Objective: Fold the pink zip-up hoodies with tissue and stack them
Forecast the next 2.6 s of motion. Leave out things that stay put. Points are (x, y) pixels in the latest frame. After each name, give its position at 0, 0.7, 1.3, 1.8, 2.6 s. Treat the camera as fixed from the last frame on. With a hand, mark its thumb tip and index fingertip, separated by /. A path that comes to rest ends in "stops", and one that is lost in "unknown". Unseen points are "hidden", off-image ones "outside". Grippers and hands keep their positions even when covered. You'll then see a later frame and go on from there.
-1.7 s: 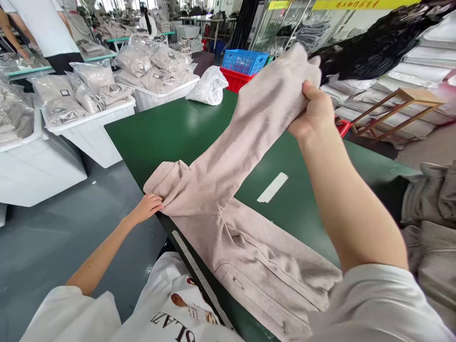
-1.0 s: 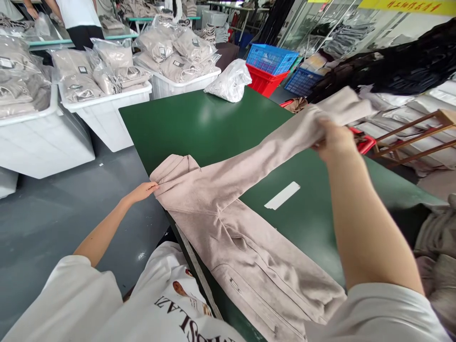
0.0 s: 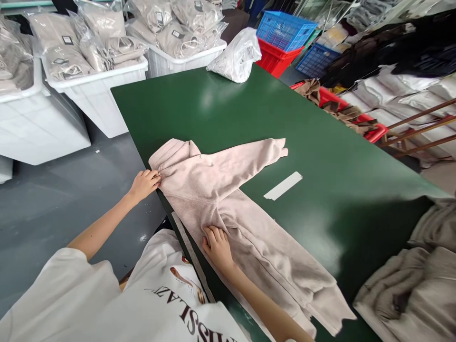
left hand: (158, 181)/(162, 180) (159, 178)/(160, 181) (151, 171)/(154, 171) (150, 173)/(153, 171) (159, 174)/(156, 175)

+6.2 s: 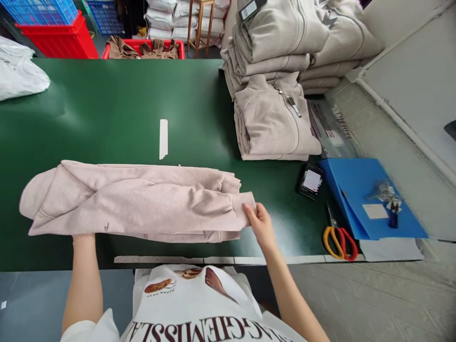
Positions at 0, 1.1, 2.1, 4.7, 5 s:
pink zip-up hoodie: (135, 201) (158, 206) (143, 201) (104, 162) (146, 185)
right hand: (244, 205)/(247, 213) (238, 211)/(240, 212) (185, 194)/(177, 184) (131, 151)/(129, 140) (184, 178)/(185, 174)

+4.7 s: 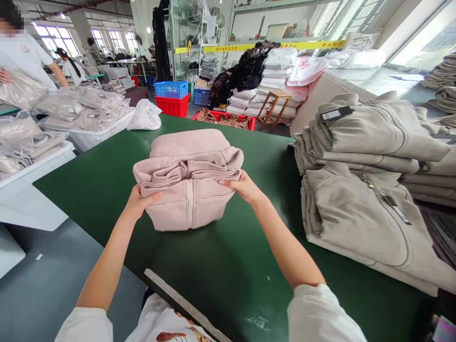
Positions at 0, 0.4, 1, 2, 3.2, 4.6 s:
pink zip-up hoodie: (189, 182) (200, 213) (208, 224) (231, 259) stops
black hang tags: hidden hidden (232, 253) (245, 204) (243, 214) (248, 214)
left hand: (162, 194)/(159, 183) (205, 260)/(209, 250) (182, 208)/(171, 200) (266, 231)/(265, 225) (242, 220)/(238, 216) (240, 224)/(241, 225)
right hand: (218, 184)/(215, 175) (237, 225)/(239, 221) (227, 270)/(226, 269) (286, 292)/(278, 306) (251, 207)/(251, 210) (252, 213)/(261, 209)

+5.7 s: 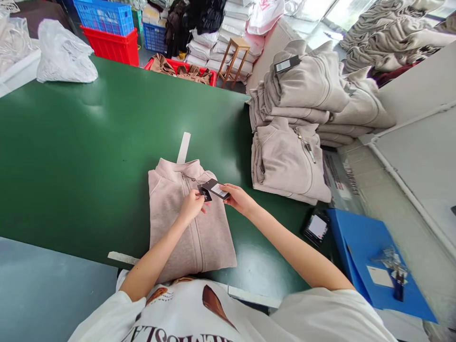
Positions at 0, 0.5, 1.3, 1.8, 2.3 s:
black hang tags: (213, 190) (211, 190) (192, 206) (190, 213) (188, 211)
left hand: (204, 197)/(202, 195) (209, 198)/(210, 199) (199, 216)/(201, 216) (195, 251)/(197, 257) (166, 208)/(162, 205)
right hand: (215, 186)/(220, 189) (213, 188)/(215, 192) (195, 203)/(198, 210) (201, 225)/(202, 230) (214, 207)/(213, 207)

